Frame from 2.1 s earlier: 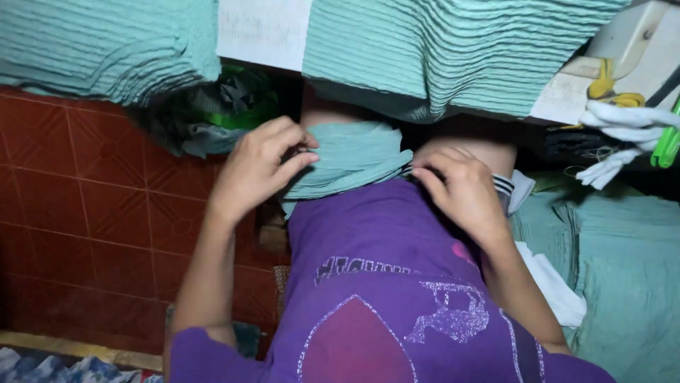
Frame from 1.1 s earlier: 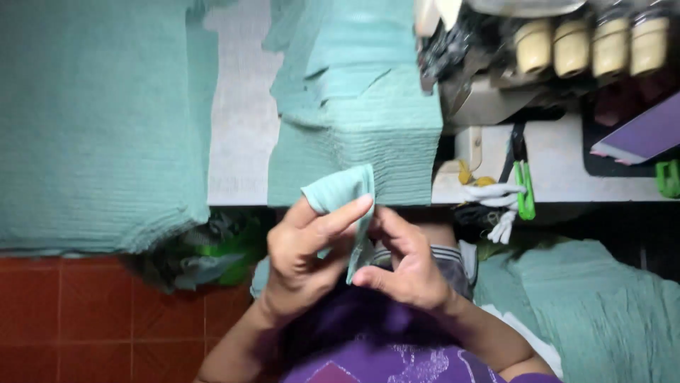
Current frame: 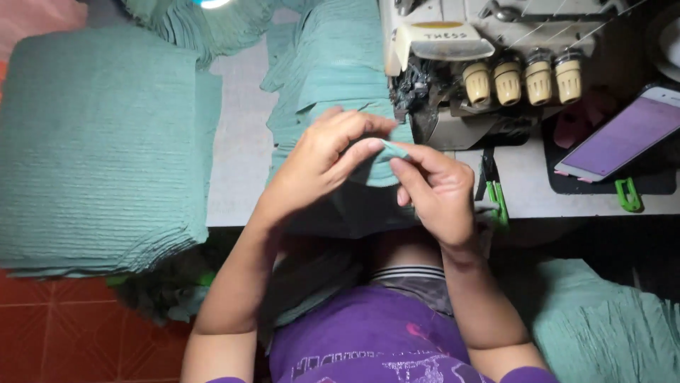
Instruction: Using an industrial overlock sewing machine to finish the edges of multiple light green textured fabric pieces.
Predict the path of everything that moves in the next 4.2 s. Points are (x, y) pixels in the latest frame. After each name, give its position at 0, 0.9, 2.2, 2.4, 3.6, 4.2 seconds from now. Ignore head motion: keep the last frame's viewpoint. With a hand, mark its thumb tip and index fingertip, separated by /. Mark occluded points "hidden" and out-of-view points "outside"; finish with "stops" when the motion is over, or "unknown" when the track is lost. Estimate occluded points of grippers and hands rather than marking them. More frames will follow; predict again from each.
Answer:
large green pleated fabric panel: (356, 202) (364, 183) (369, 182) (367, 190) (355, 213) (385, 186)
small green fabric strip: (377, 165) (384, 137) (389, 127) (381, 123) (333, 130) (333, 96)
left hand: (379, 145)/(384, 130) (378, 112)/(373, 117) (395, 113)/(370, 103) (384, 150)/(370, 134) (399, 140)/(394, 140) (380, 129)/(390, 109)
right hand: (396, 158)/(390, 149) (372, 189)/(372, 170) (380, 181)/(380, 161) (382, 177)/(381, 156) (379, 175)/(378, 169) (389, 194)/(401, 165)

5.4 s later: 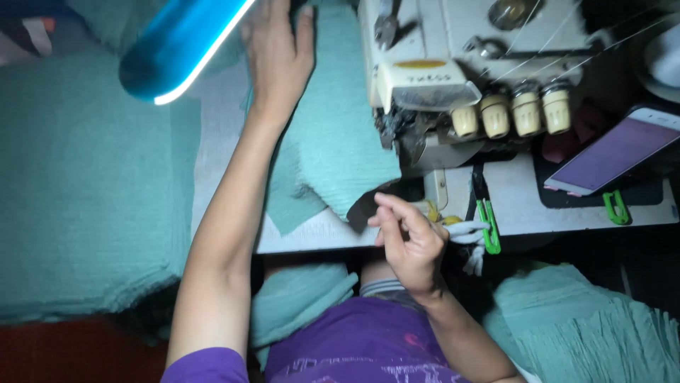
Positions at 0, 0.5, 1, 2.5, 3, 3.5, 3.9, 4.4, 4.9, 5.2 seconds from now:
large green pleated fabric panel: (335, 144) (319, 89) (319, 89) (319, 89) (319, 89) (319, 89) (319, 89) (326, 89) (304, 55) (257, 97)
small green fabric strip: hidden (297, 298) (302, 296) (371, 175) (368, 163) (365, 165) (374, 164) (369, 163) (352, 111) (356, 100)
left hand: (303, 16)/(301, 6) (277, 317)/(273, 314) (293, 302)/(287, 299) (380, 153)/(377, 146) (365, 136)/(361, 138) (367, 143)/(361, 137) (370, 145)/(372, 150) (363, 173)/(370, 141) (351, 129)/(360, 98) (341, 79)/(348, 60)
right hand: (379, 213)/(374, 201) (319, 279)/(316, 277) (312, 294)/(314, 289) (393, 147)/(389, 140) (437, 175)/(431, 168) (426, 169)/(390, 168) (423, 171)/(391, 168) (425, 172)/(389, 166) (421, 163)/(391, 151) (404, 212)/(390, 202)

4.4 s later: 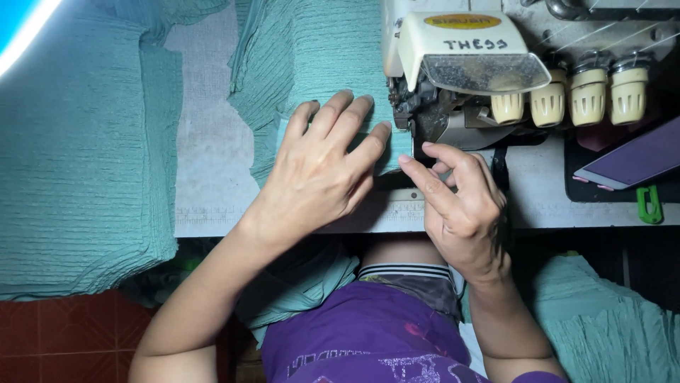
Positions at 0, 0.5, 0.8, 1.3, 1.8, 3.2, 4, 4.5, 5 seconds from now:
large green pleated fabric panel: (329, 55) (302, 6) (243, 60) (288, 38) (288, 38) (288, 38) hidden hidden hidden
large green pleated fabric panel: (72, 160) (72, 160) (72, 160) (72, 160) outside (358, 193) (341, 209) stops
small green fabric strip: (377, 149) (360, 84) (366, 70) (325, 82) (325, 82) (325, 82) hidden hidden hidden
small green fabric strip: hidden hidden hidden hidden hidden hidden (285, 285) (300, 297) (311, 179)
left hand: (370, 163)/(381, 125) (358, 108)/(371, 68) (349, 42)/(359, 16) (266, 222)/(280, 218) (134, 249)/(88, 253) (366, 197)/(391, 150) (276, 331)/(273, 308) (284, 301)/(280, 284) (287, 220)/(249, 167)
right hand: (445, 166)/(402, 157) (441, 155)/(406, 138) (415, 210)/(399, 200) (338, 295)/(318, 291) (297, 317)/(283, 314) (368, 210)/(356, 193) (313, 284)/(324, 275) (323, 323)/(321, 301) (373, 209)/(373, 184)

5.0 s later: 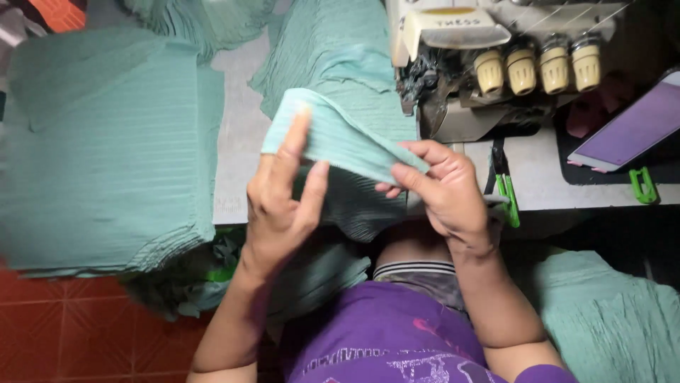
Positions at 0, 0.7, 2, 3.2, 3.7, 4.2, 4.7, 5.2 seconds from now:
large green pleated fabric panel: (367, 197) (367, 197) (382, 175) (369, 184) (381, 155) (365, 103) (346, 42) (346, 42)
small green fabric strip: (340, 138) (394, 128) (393, 109) (354, 100) (322, 49) hidden hidden hidden
left hand: (323, 166)/(300, 114) (399, 112)/(390, 112) (403, 136)/(388, 116) (400, 132)/(412, 114) (382, 86)/(381, 47) unknown
right hand: (389, 170)/(388, 152) (420, 163)/(415, 170) (398, 168)/(393, 159) (402, 177)/(404, 163) (392, 186)/(406, 159) (397, 153)/(400, 129) (365, 246)/(360, 243) (338, 284)/(338, 277)

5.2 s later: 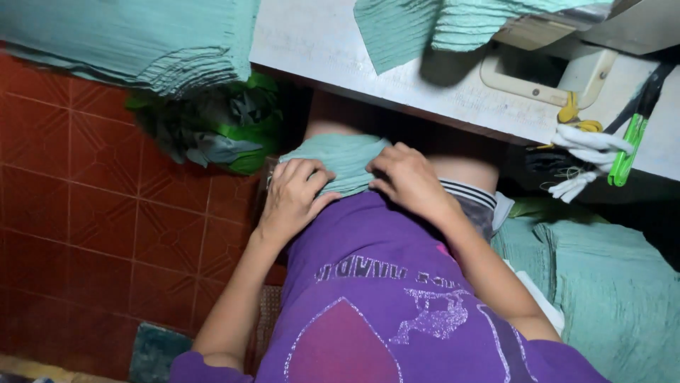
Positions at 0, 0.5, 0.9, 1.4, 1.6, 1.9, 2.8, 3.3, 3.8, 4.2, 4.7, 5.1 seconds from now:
large green pleated fabric panel: (457, 21) (457, 21) (457, 21) (457, 21) (457, 21) (457, 21) (457, 21) (457, 21) (457, 21) (457, 21) (457, 21) outside
small green fabric strip: (342, 160) (365, 158) (372, 158) (427, 154) (524, 123) outside outside outside outside outside outside outside
left hand: (339, 192)/(330, 177) (352, 184)/(351, 170) (352, 180)/(344, 172) (375, 154)/(385, 150) (512, 121)/(503, 107) outside outside outside outside outside outside outside
right hand: (373, 181)/(375, 174) (390, 155)/(391, 144) (420, 165)/(406, 148) (440, 187)/(450, 135) (481, 142)/(479, 92) (639, 27)/outside outside outside outside outside outside outside

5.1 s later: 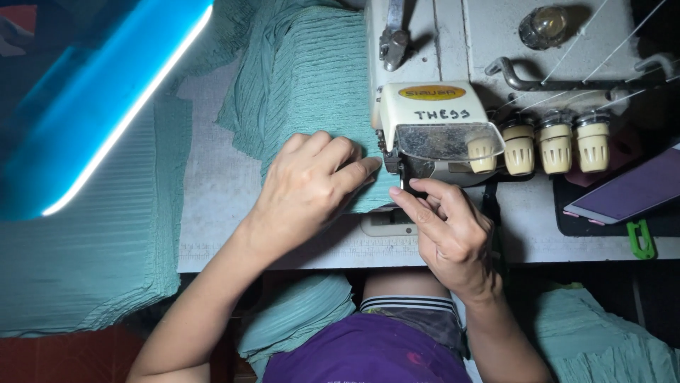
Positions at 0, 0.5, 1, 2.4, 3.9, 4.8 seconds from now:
large green pleated fabric panel: (313, 80) (323, 62) (326, 70) (299, 68) (299, 68) hidden
large green pleated fabric panel: (80, 234) (80, 234) (80, 234) (93, 331) (330, 204) (328, 214)
small green fabric strip: (370, 189) (354, 168) (332, 100) (297, 156) hidden hidden
left hand: (370, 172)/(369, 167) (357, 161)/(371, 146) (338, 97)/(341, 49) outside (293, 131)/(308, 102) (308, 338)/(312, 333)
right hand: (424, 198)/(393, 189) (438, 185)/(396, 177) (419, 240)/(404, 233) (249, 312)/(232, 310) (357, 263)/(359, 228) outside

